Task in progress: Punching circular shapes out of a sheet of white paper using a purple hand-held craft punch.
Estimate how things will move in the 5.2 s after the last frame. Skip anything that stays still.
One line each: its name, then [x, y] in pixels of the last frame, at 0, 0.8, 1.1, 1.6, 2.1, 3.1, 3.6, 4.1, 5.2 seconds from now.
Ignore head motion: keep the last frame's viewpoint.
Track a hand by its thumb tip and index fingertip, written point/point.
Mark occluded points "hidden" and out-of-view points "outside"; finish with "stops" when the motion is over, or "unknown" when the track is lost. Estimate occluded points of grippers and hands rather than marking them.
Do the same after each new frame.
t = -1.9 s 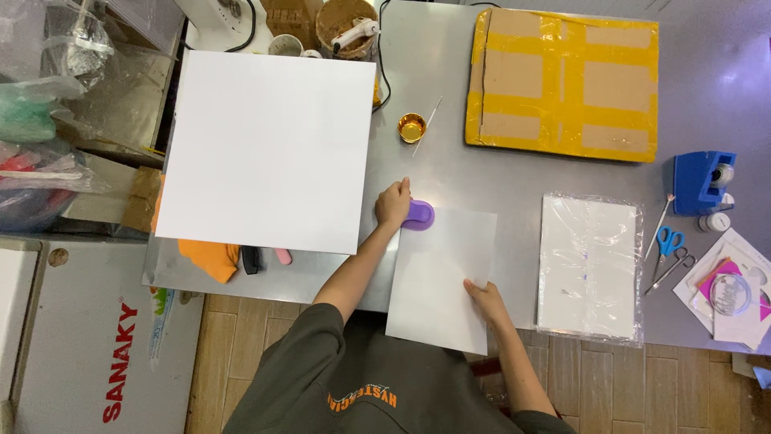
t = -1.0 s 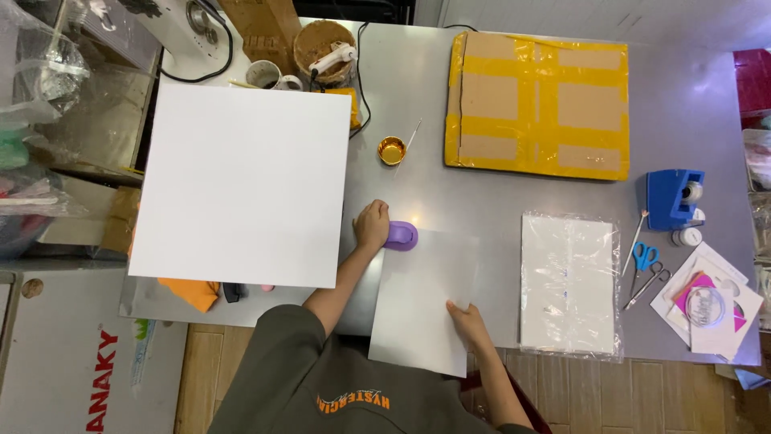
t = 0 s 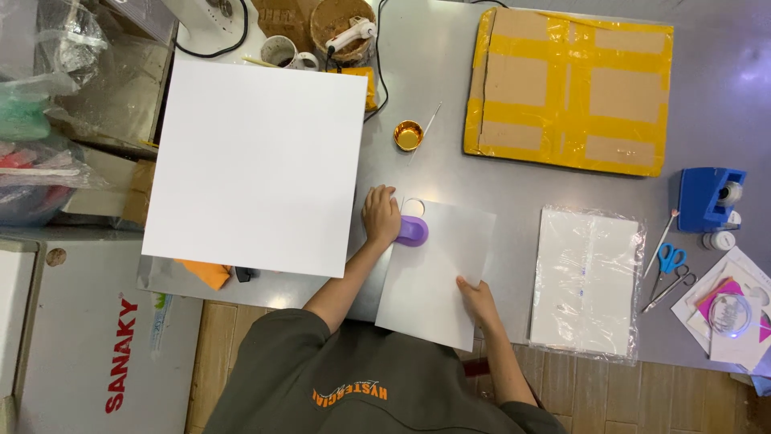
purple craft punch: [411, 231] [410, 243] [407, 242] [406, 244] [402, 260] stops
white paper sheet: [436, 274] [440, 259] [438, 260] [439, 261] [441, 252] [440, 256] [447, 238] [447, 239] [464, 249]
left hand: [393, 199]/[392, 189] [394, 212]/[384, 191] [391, 212]/[382, 193] [385, 215]/[385, 195] [389, 230]/[379, 208] [381, 230]/[381, 206] [385, 236]/[378, 215] [380, 235]/[379, 215] [393, 236]/[377, 219]
right hand: [458, 277]/[457, 280] [459, 266]/[458, 267] [457, 268]/[456, 268] [459, 272]/[460, 270] [460, 262]/[458, 262] [459, 263]/[458, 263] [464, 246]/[463, 247] [465, 248]/[465, 249] [467, 271]/[468, 268]

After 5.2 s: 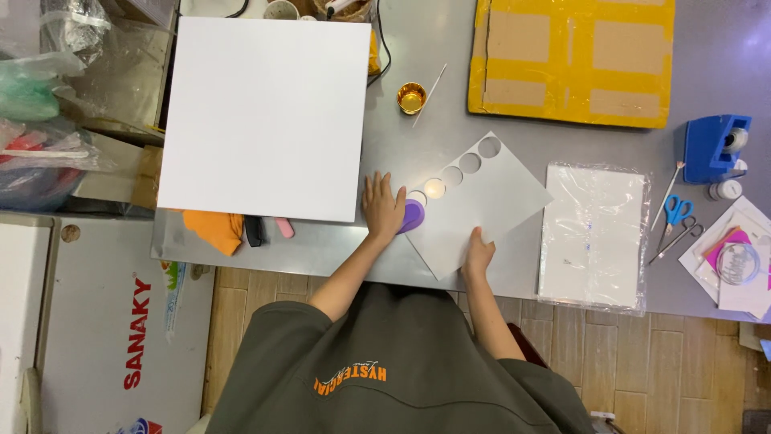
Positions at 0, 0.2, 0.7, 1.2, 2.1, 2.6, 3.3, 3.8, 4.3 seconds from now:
white paper sheet: [473, 205] [471, 210] [469, 218] [458, 194] [454, 198] [450, 190] [444, 178] [441, 177] [444, 164]
left hand: [403, 188]/[387, 173] [392, 185]/[391, 182] [386, 197]/[391, 201] [387, 190]/[375, 169] [377, 195]/[370, 179] [378, 189]/[364, 176] [376, 186]/[362, 174] [383, 189]/[363, 174] [389, 189]/[374, 175]
right hand: [477, 226]/[478, 225] [476, 232]/[477, 232] [477, 235]/[474, 235] [464, 218]/[464, 214] [463, 225]/[463, 221] [455, 211]/[455, 208] [448, 202]/[447, 198] [448, 199]/[449, 196] [446, 188]/[447, 184]

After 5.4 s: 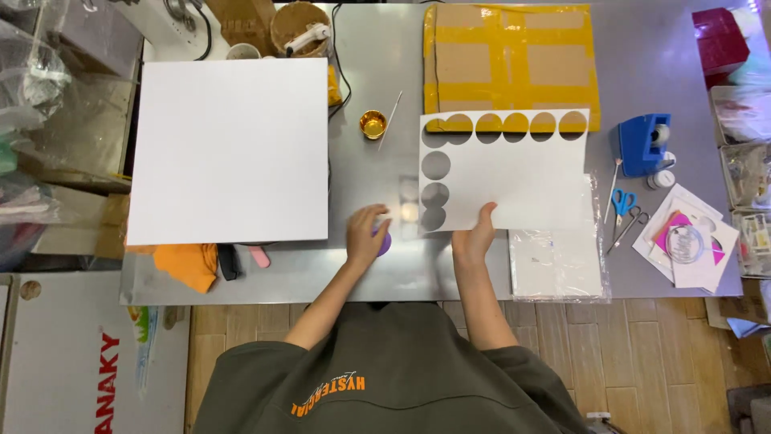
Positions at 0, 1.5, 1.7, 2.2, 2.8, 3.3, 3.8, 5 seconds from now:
purple craft punch: [382, 241] [369, 271] [369, 271] [369, 271] [381, 242] [398, 221] stops
white paper sheet: [502, 171] [478, 178] [481, 187] [468, 197] [432, 210] [421, 217] [434, 241] [427, 214]
left hand: [389, 221]/[385, 211] [423, 194]/[430, 182] [425, 200]/[431, 190] [369, 172]/[391, 159] [373, 215]/[357, 207] [375, 191]/[364, 182] stops
right hand: [496, 202]/[486, 191] [475, 255]/[478, 243] [457, 264]/[460, 253] [444, 276]/[445, 266] [433, 258]/[434, 264] [426, 263]/[428, 261] [435, 286]/[437, 289] [424, 258]/[422, 265]

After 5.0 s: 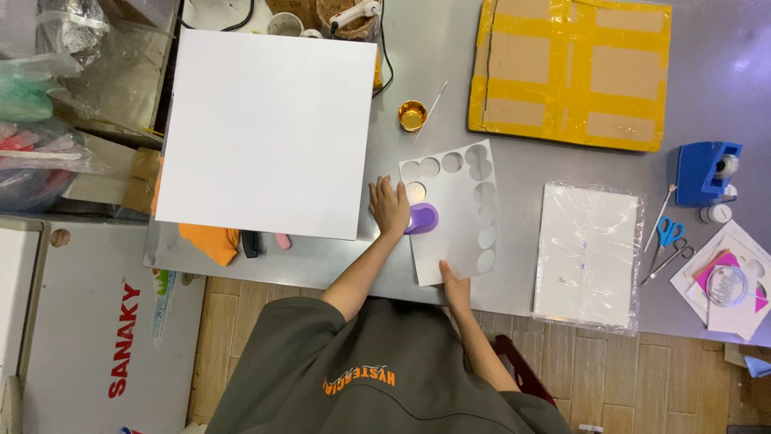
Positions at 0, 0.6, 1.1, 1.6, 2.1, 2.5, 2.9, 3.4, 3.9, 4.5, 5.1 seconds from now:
white paper sheet: [451, 213] [452, 219] [451, 217] [452, 206] [451, 205] [450, 205] [453, 205] [455, 202] [446, 183] stops
left hand: [402, 184]/[388, 176] [399, 187]/[390, 176] [408, 189]/[389, 175] [409, 197]/[394, 183] [408, 197]/[395, 182] [399, 200]/[394, 181] [404, 198]/[394, 183] [405, 199]/[395, 186] [404, 199]/[397, 186] [402, 201]/[398, 186] [412, 199]/[396, 183]
right hand: [442, 260]/[439, 264] [446, 265]/[444, 265] [444, 264]/[444, 264] [441, 251]/[442, 252] [443, 250]/[444, 251] [441, 249]/[443, 249] [436, 264]/[431, 276] [437, 259]/[430, 271] [433, 241]/[429, 252] stops

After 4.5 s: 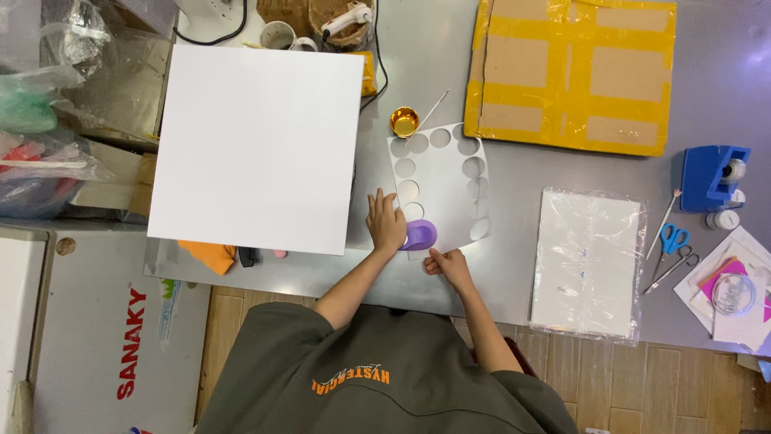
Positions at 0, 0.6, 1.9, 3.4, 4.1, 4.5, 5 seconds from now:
purple craft punch: [418, 235] [421, 236] [407, 286] [407, 286] [412, 252] [415, 246] [420, 236]
white paper sheet: [441, 190] [445, 193] [493, 250] [487, 258] [487, 248] [469, 244] [473, 251]
left hand: [398, 209]/[394, 194] [408, 207]/[392, 191] [458, 237]/[452, 226] [421, 207]/[431, 201] [406, 206]/[393, 198] [403, 204]/[394, 197] [399, 205]/[395, 196]
right hand: [431, 247]/[428, 261] [432, 247]/[428, 260] [505, 290]/[504, 259] [483, 266]/[469, 277] [478, 258]/[464, 276] [453, 256]/[442, 275] [456, 263]/[446, 281]

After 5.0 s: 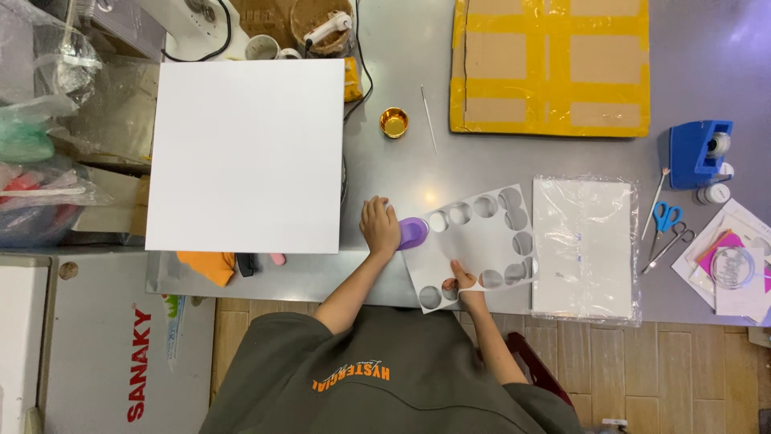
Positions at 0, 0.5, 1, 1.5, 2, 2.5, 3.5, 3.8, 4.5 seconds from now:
purple craft punch: [411, 233] [411, 230] [404, 233] [405, 229] [407, 228] [404, 232] [407, 239] [406, 252] [396, 248]
white paper sheet: [469, 247] [468, 248] [461, 223] [461, 225] [463, 225] [456, 205] [457, 200] [459, 206] [455, 209]
left hand: [392, 207]/[387, 199] [401, 207]/[385, 193] [393, 203]/[383, 195] [392, 202]/[382, 194] [389, 209]/[382, 196] [397, 205]/[382, 193] [393, 209]/[378, 196] [401, 218]/[389, 205] [389, 216]/[382, 226]
right hand: [453, 261]/[446, 279] [453, 259]/[446, 278] [443, 236]/[435, 252] [443, 238]/[437, 256] [445, 245]/[442, 257] [437, 228]/[435, 237] [451, 227]/[449, 239] [445, 235]/[442, 243] [430, 283]/[428, 279]

